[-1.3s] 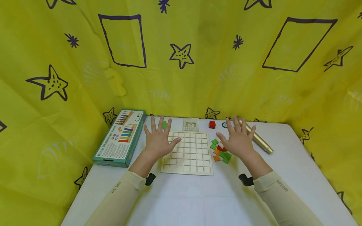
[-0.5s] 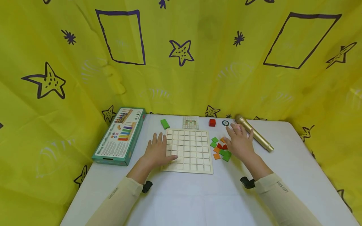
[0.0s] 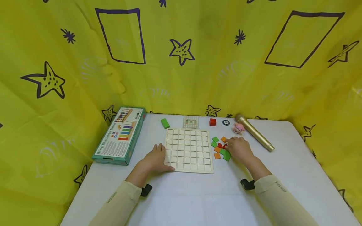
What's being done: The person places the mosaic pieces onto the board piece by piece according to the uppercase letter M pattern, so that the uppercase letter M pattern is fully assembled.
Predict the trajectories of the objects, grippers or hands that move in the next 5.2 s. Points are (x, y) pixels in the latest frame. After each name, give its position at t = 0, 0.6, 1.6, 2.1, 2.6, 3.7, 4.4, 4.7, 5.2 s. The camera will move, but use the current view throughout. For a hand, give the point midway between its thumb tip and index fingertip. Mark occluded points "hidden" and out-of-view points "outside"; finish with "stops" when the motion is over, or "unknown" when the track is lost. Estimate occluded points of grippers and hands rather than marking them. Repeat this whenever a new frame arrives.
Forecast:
red quarter-circle mosaic piece: (225, 146) (225, 146) (224, 146) (219, 139) (203, 136) (178, 138) (175, 142) stops
right hand: (229, 145) (227, 147) (227, 147) (221, 140) (206, 136) (181, 137) (178, 140) stops

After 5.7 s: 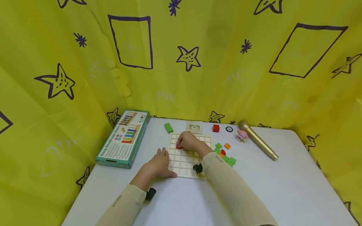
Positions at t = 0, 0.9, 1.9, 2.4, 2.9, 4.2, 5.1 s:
right hand: (180, 147) (182, 145) (205, 143) (219, 147) (230, 151) (236, 161) (236, 159)

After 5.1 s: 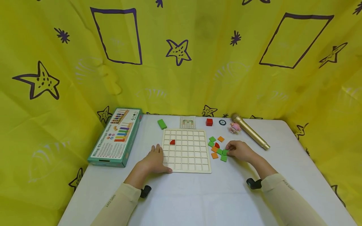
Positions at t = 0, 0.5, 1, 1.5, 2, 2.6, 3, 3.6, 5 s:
green square mosaic piece: (225, 153) (223, 147) (214, 141) (202, 141) (194, 141) (185, 141) (181, 141) (178, 142) (178, 142)
right hand: (229, 152) (228, 146) (218, 141) (206, 140) (197, 140) (189, 140) (185, 140) (183, 141) (181, 143)

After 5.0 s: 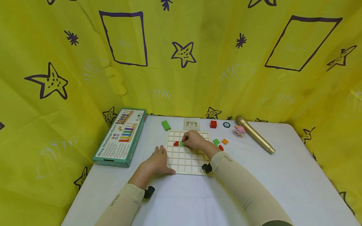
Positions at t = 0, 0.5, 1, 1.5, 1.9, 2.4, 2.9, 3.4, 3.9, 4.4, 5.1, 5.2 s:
right hand: (185, 144) (185, 144) (186, 143) (198, 137) (210, 136) (220, 136) (227, 139) (227, 142) (226, 142) (227, 140) (224, 136) (223, 135)

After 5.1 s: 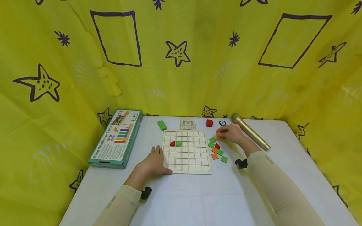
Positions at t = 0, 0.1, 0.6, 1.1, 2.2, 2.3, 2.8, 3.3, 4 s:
orange square mosaic piece: (218, 135) (217, 134) (212, 133) (206, 133) (195, 135) (194, 136) (190, 139) (188, 140) (185, 143)
right hand: (220, 134) (219, 134) (214, 133) (209, 133) (198, 135) (197, 136) (193, 138) (190, 139) (188, 142)

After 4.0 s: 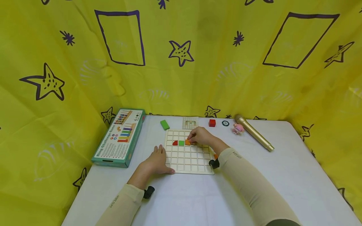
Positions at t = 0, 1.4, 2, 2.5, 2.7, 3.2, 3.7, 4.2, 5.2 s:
right hand: (191, 142) (191, 144) (190, 143) (192, 141) (194, 139) (201, 136) (209, 138) (215, 142) (228, 152)

